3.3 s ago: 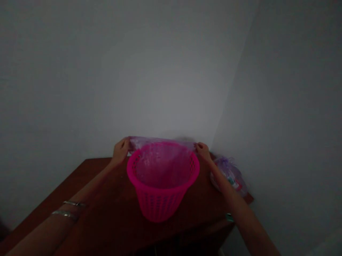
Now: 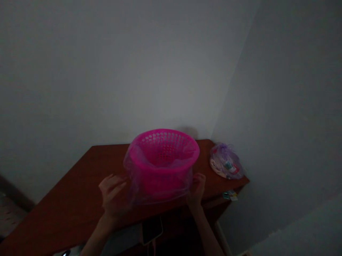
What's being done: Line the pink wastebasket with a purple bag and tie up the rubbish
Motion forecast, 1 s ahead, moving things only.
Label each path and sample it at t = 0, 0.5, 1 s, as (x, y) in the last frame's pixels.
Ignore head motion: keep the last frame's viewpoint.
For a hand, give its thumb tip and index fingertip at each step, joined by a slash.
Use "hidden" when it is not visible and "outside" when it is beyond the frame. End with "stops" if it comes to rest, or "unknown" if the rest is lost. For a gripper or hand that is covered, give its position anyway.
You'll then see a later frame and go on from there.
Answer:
empty purple plastic bag: (159, 176) (166, 158) (168, 140)
left hand: (133, 187)/(124, 187) (146, 153)/(141, 157) (145, 120)/(137, 119)
right hand: (187, 182)/(193, 178) (193, 157)/(194, 160) (199, 125)/(204, 130)

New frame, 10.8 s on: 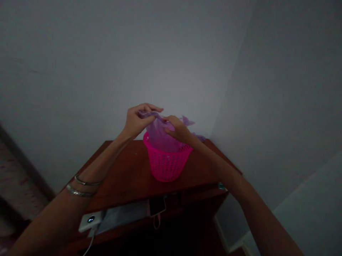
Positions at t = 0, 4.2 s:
left hand: (156, 116)/(150, 116) (146, 111)/(141, 112)
right hand: (166, 128)/(162, 125) (204, 126)/(206, 128)

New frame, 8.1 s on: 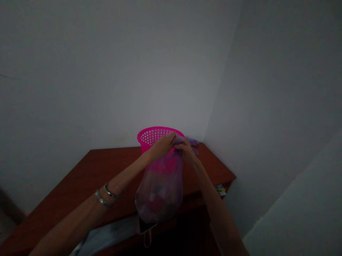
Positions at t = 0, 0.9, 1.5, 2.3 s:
purple bag of rubbish: (161, 187) (162, 188) (161, 190) (162, 195)
right hand: (174, 145)/(174, 144) (175, 149)/(169, 149) (190, 152)/(188, 151) unknown

